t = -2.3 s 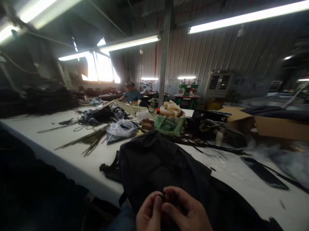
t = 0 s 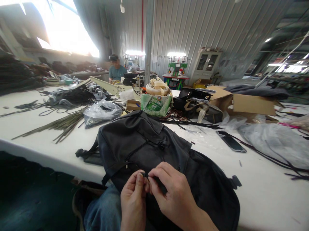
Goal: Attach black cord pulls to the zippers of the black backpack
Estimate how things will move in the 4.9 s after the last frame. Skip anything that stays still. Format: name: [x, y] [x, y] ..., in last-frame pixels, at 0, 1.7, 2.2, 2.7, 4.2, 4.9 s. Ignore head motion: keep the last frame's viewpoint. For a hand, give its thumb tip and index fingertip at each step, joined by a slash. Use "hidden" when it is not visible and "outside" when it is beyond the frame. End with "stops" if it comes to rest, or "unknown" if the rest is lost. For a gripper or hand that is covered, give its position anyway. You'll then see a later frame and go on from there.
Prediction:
black cord pull: [147, 175] [149, 177] [151, 179] [156, 180] [152, 179] [152, 178]
small metal pin tool: [240, 163] [240, 163] [240, 163] [242, 164] [155, 177] hidden
right hand: [154, 177]/[150, 180] [153, 180]/[154, 186] [151, 184]/[152, 179] [243, 159]/[252, 167] [161, 177]/[155, 180] [161, 181]/[157, 188]

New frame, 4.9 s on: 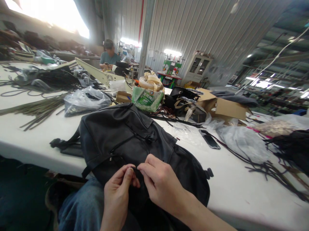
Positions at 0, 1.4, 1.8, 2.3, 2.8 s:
black cord pull: [136, 170] [132, 172] [137, 179] [138, 180] [140, 181]
left hand: [132, 168]/[134, 167] [129, 174]/[131, 170] [136, 178]/[136, 175] [139, 180]/[142, 179] [141, 180]/[145, 178]
right hand: [146, 172]/[140, 179] [137, 172]/[133, 175] [143, 180]/[136, 177] [146, 181]/[140, 179] [148, 183]/[143, 185]

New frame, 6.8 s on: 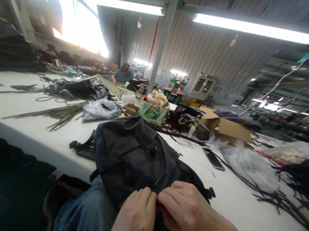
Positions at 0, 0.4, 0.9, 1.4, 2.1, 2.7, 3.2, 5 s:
black cord pull: [157, 196] [159, 182] [159, 158] [155, 158] [142, 158] [140, 164] [143, 163] hidden
left hand: [150, 200]/[156, 210] [156, 198]/[157, 194] [154, 177]/[153, 175] [152, 168]/[153, 161] [144, 152]/[143, 151] [138, 149]/[138, 152] [140, 148]/[139, 149] unknown
right hand: [164, 201]/[165, 213] [174, 176]/[169, 179] [171, 143]/[169, 145] [164, 140]/[163, 141] [145, 171]/[141, 168] [159, 162]/[156, 163] [154, 173]/[151, 169] unknown

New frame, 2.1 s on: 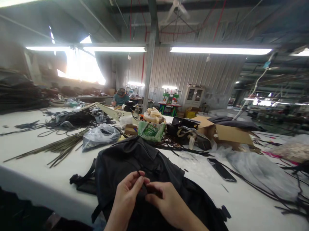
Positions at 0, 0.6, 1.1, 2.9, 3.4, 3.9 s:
black cord pull: [144, 183] [142, 190] [146, 189] hidden [142, 186] [141, 185]
right hand: [148, 197]/[144, 195] [162, 185]/[159, 186] [159, 199]/[156, 195] unknown

